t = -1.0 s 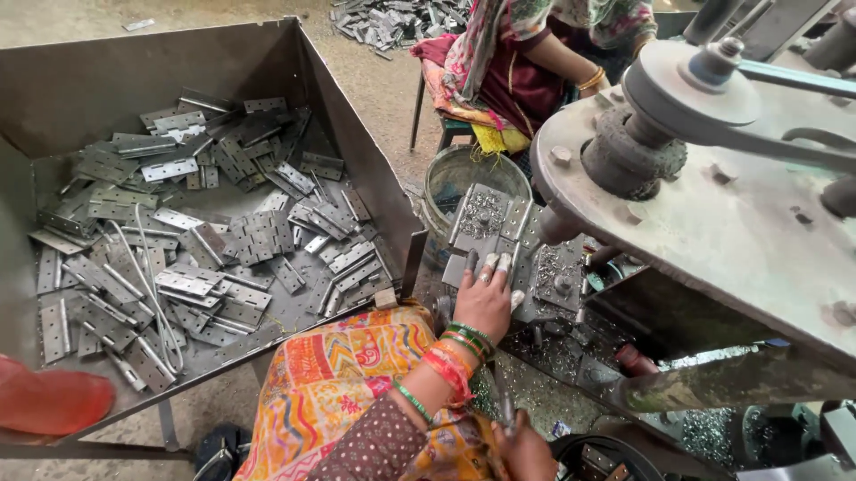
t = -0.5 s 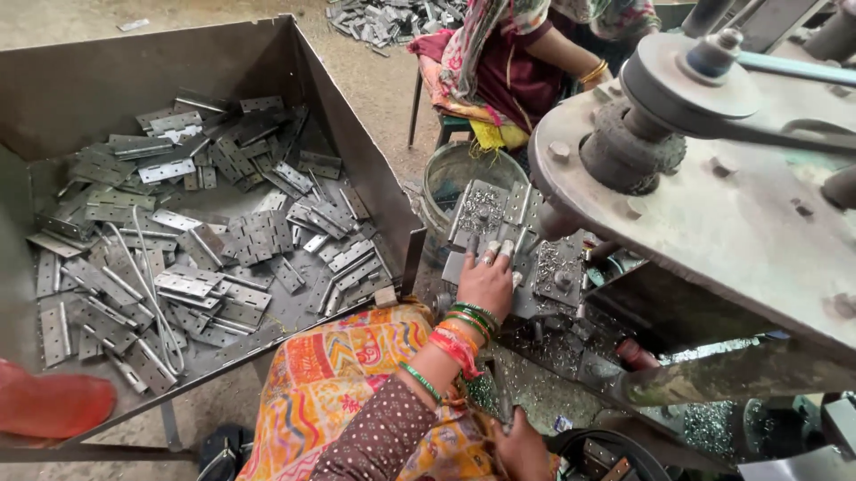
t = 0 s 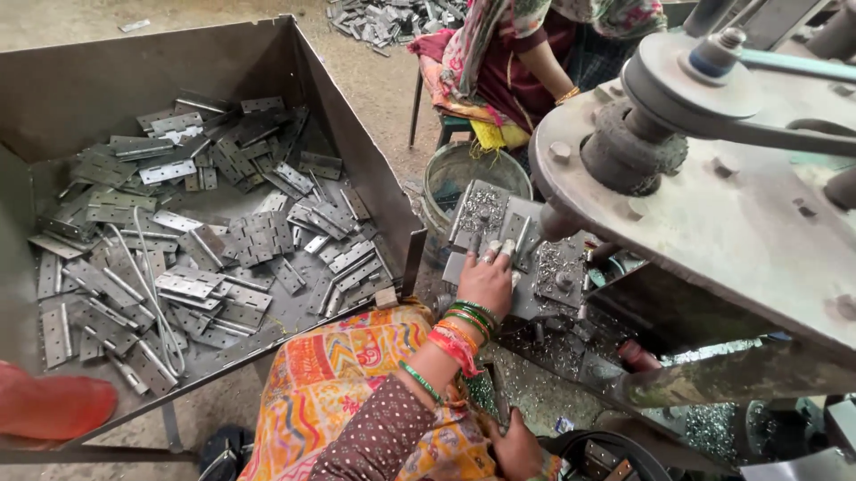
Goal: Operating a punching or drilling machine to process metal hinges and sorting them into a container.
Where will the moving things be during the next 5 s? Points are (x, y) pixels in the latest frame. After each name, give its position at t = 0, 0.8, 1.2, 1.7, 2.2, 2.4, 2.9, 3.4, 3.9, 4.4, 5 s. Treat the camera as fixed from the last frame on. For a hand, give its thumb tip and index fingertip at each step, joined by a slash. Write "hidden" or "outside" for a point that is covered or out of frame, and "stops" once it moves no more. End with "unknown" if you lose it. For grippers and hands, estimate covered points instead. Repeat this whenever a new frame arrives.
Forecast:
steel hinge: (516, 231) (512, 280) (515, 275) (514, 280) (513, 263) (516, 256) (511, 250) (513, 251) (518, 242) (520, 234) (527, 218)
metal machine lever: (499, 395) (515, 394) (514, 386) (514, 384) (514, 382) (505, 389) (511, 385) (511, 387) (506, 393) (500, 394) (505, 390)
left hand: (505, 279)/(504, 276) (511, 328)/(509, 314) (530, 297)/(532, 285) (503, 304)/(504, 280) (511, 282)/(507, 272) (513, 277)/(511, 267) (513, 270)/(507, 260) (508, 275)/(506, 264) (509, 272)/(508, 264) (503, 279)/(503, 268) (473, 279)/(478, 257)
right hand: (494, 420)/(511, 411) (502, 409)/(524, 410) (503, 409)/(526, 412) (501, 405)/(530, 409) (502, 403)/(530, 410) (493, 413)/(514, 415) (500, 404)/(522, 408) (500, 408)/(522, 411) (497, 410)/(516, 406) stops

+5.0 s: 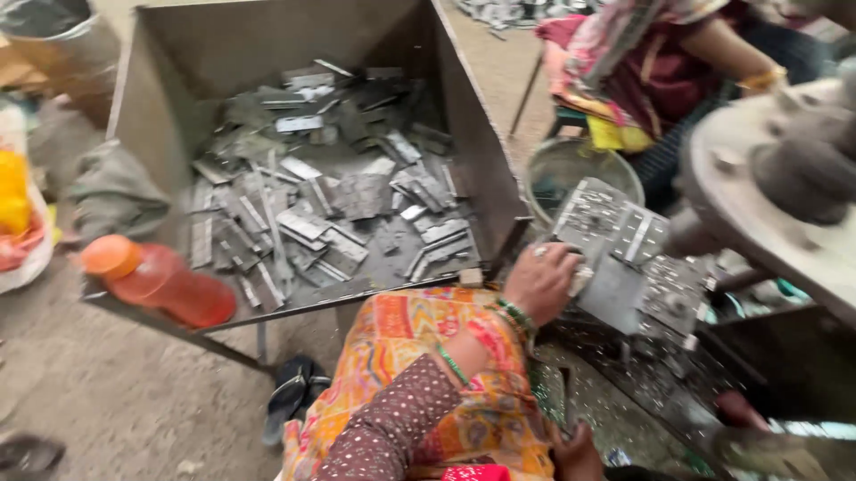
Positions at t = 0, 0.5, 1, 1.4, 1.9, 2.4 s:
steel hinge: (361, 196) (361, 196) (347, 202) (398, 244) (620, 284) (622, 277)
metal machine lever: (567, 405) (589, 407) (597, 411) (586, 400) (586, 401) (573, 409)
left hand: (567, 284)/(578, 263) (365, 213)/(351, 195) (351, 212)/(349, 192) (389, 248)/(398, 240) (602, 330)/(613, 319) (600, 311)/(601, 299)
right hand: (552, 426)/(570, 424) (572, 430)/(587, 429) (580, 431)/(597, 432) (567, 427)/(588, 431) (570, 425)/(600, 435) (561, 425)/(577, 433)

